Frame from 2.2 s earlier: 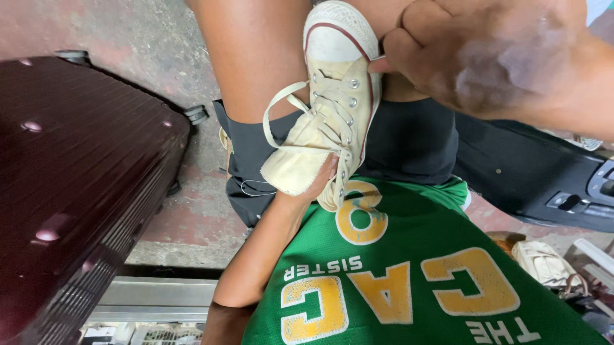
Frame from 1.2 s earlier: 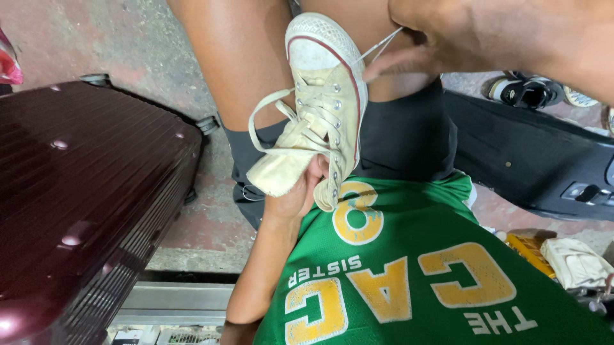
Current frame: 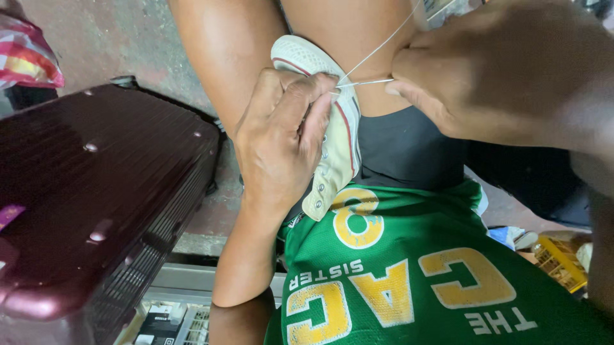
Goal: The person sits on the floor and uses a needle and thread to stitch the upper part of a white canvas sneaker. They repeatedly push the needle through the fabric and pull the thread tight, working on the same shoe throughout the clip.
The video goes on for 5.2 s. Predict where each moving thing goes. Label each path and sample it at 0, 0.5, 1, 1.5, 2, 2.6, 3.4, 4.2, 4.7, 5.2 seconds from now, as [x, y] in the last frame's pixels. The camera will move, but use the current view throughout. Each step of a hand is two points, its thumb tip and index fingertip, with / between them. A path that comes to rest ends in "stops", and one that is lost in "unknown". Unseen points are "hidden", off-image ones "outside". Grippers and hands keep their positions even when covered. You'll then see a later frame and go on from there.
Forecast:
white canvas sneaker: [334, 129] [326, 131] [318, 132] [323, 146] [306, 138] [307, 135] [311, 133] [317, 139] [320, 157] [316, 135]
wooden-handled stitching needle: [389, 80] [379, 80] [346, 103] [331, 110] [357, 112] [359, 95] [367, 78] [397, 96] [414, 106] hidden
white thread: [357, 77] [361, 62] [346, 78] [366, 62] [379, 51] [247, 204] [348, 93] [348, 85] [354, 125] [367, 90]
left hand: [330, 95]/[325, 84] [309, 99]/[308, 91] [305, 108]/[302, 102] [312, 124]/[295, 113] [289, 195]/[247, 174] [227, 213]/[223, 236] [320, 154]/[273, 111] [291, 106]/[284, 94] [339, 132]/[319, 79] [356, 136]/[284, 84]
right hand: [402, 88]/[419, 77] [403, 92]/[416, 87] [358, 111]/[373, 104] [346, 113]/[354, 103] [323, 141]/[329, 66] [316, 115]/[324, 66] [381, 93]/[357, 62] [391, 134]/[368, 56] [374, 123]/[387, 114] [500, 23]/[513, 15]

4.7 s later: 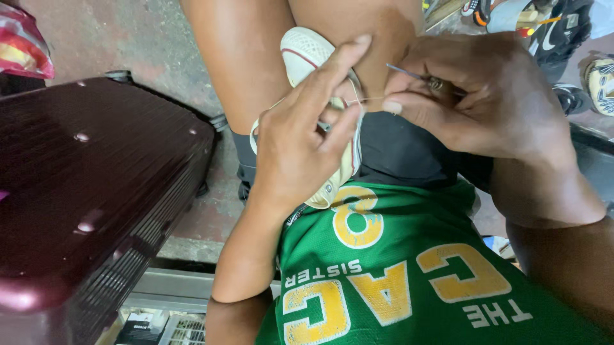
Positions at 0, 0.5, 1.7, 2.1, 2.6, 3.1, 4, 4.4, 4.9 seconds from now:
white canvas sneaker: [338, 129] [335, 106] [322, 122] [341, 115] [320, 119] [319, 117] [327, 122] [327, 122] [317, 126]
wooden-handled stitching needle: [432, 82] hidden [372, 67] [412, 55] [366, 72] [384, 76] [378, 66] [375, 64] [361, 75]
white thread: [372, 99] [375, 76] [245, 182] [261, 213] [249, 203] [325, 75] [244, 198] [322, 107] [328, 100]
left hand: [357, 106]/[345, 43] [372, 114]/[310, 43] [265, 188]/[248, 169] [281, 176]/[271, 189] [247, 207]/[243, 236] [291, 178]/[254, 152] [222, 187]/[225, 194] [300, 173]/[279, 159] [291, 174]/[282, 187]
right hand: [390, 101]/[403, 92] [509, 11]/[522, 3] [332, 95]/[347, 57] [360, 78]/[399, 69] [329, 92]/[332, 37] [358, 113]/[353, 3] [348, 109]/[362, 56] [356, 103]/[378, 75] [332, 109]/[319, 41]

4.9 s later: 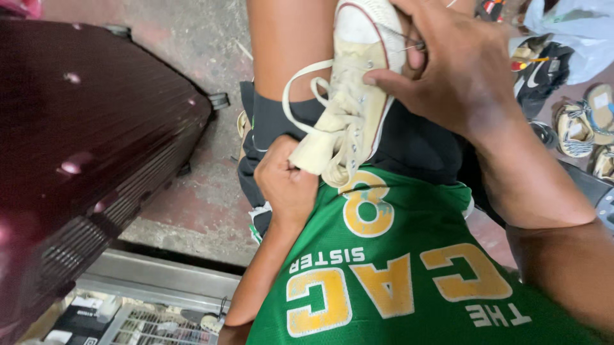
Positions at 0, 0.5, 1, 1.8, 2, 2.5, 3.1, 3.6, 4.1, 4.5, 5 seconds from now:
white canvas sneaker: [360, 94] [359, 90] [359, 93] [364, 86] [361, 90] [370, 87] [370, 92] [379, 104] [379, 102] [378, 100] [373, 104]
wooden-handled stitching needle: [418, 46] [447, 38] outside outside outside [417, 1] [429, 5] [436, 18] [442, 31] [439, 23] [428, 25]
white thread: [405, 50] [417, 48] [415, 40] [432, 19] [436, 14] [434, 12] stops
left hand: [309, 149]/[298, 160] [299, 147]/[285, 169] [320, 150]/[320, 133] [318, 159]/[316, 143] [319, 143]/[318, 148] [316, 127]/[347, 116] [338, 136]/[359, 106] [306, 140]/[364, 111] [332, 133]/[367, 119] [344, 127]/[358, 104] [343, 126]/[362, 100]
right hand: [374, 81]/outside [406, 73]/[433, 16] [446, 6]/[456, 30] outside/[414, 13] outside [393, 7]/outside [389, 15]/outside [397, 35]/[397, 13] [418, 39]/[420, 14] [409, 42]/[416, 19] [392, 43]/[406, 11]

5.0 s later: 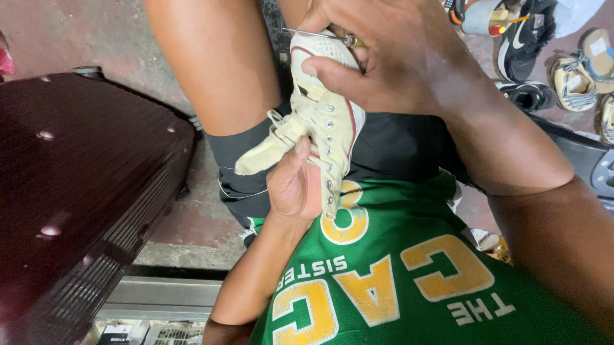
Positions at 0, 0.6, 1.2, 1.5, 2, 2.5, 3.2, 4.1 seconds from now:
white canvas sneaker: [321, 120] [309, 112] [300, 110] [299, 109] [296, 108] [296, 107] [294, 94] [280, 100]
wooden-handled stitching needle: [349, 40] [400, 59] [345, 68] [341, 64] [338, 61] [338, 61] hidden hidden
left hand: [300, 143]/[318, 111] [283, 125]/[306, 88] [264, 124]/[292, 97] [260, 131]/[289, 110] [268, 126]/[295, 95] [269, 127]/[293, 88] [310, 124]/[336, 104] [294, 120]/[307, 81]
right hand: [319, 63]/[323, 32] [404, 51]/[398, 51] [356, 73]/[326, 53] [362, 70]/[328, 51] [355, 65]/[318, 49] [343, 65]/[315, 50] [322, 89]/[302, 67] [346, 73]/[321, 44]

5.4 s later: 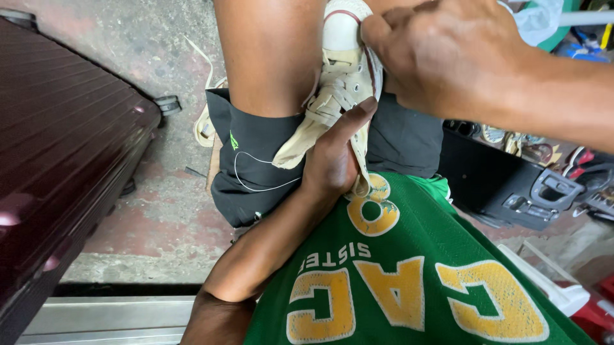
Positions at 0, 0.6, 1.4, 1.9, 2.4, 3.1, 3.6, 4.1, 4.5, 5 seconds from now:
white canvas sneaker: [343, 91] [350, 97] [337, 127] [377, 126] [414, 115] [396, 85] [350, 113] [352, 119] [344, 106] [343, 109]
wooden-handled stitching needle: hidden [428, 39] [559, 80] [559, 80] [559, 80] [559, 80] [538, 78] [480, 78] [470, 63] hidden
white thread: [242, 176] [242, 176] [264, 157] [282, 136] [341, 181] [285, 176] [272, 175] [265, 176] [414, 44] [257, 172]
left hand: [366, 106]/[372, 78] [346, 140]/[359, 119] [199, 196]/[216, 196] [245, 165]/[226, 129] [342, 194]/[337, 187] [392, 148]/[384, 142] [362, 131]/[359, 127] [355, 136]/[354, 132] [334, 127]/[336, 123] [338, 123]/[340, 116]
right hand: [400, 64]/[387, 40] [392, 103]/[385, 62] [333, 97]/[334, 84] [419, 64]/[409, 65] [454, 59]/[438, 52] [416, 139]/[426, 112] [509, 125]/[538, 65] [509, 94]/[509, 79] [491, 74]/[483, 55] [474, 80]/[479, 65]

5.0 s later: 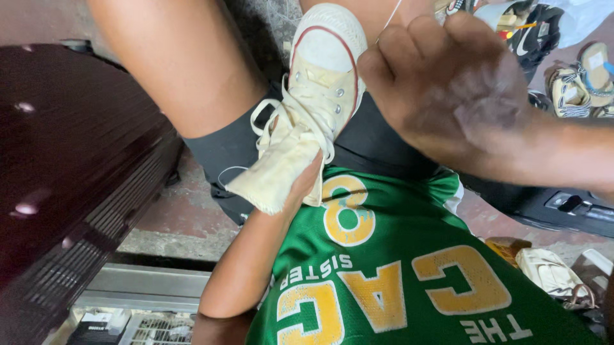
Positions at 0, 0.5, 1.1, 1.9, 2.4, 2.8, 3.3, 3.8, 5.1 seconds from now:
white canvas sneaker: [315, 107] [317, 100] [316, 103] [341, 85] [335, 85] [331, 102] [328, 85] [328, 90] [342, 92]
wooden-handled stitching needle: hidden hidden hidden [388, 65] [385, 60] [416, 52] [419, 36] [370, 34] [386, 12]
white thread: [228, 174] [231, 173] [378, 39] [393, 22] [388, 24] [380, 18] [391, 0] hidden [386, 18]
left hand: [309, 123]/[313, 115] [310, 115]/[314, 106] [314, 130]/[318, 117] [367, 70]/[365, 26] [357, 71]/[355, 37] [343, 75]/[342, 30] [346, 79]/[337, 19] [309, 45]/[314, 15] [318, 58]/[332, 22]
right hand: [386, 78]/[387, 63] [378, 76]/[411, 56] [406, 56]/[415, 40] [395, 62]/[401, 59] [423, 101]/[402, 60] [447, 82]/[417, 34] [448, 40]/[433, 8] [382, 55]/[360, 21] [382, 37]/[389, 7]

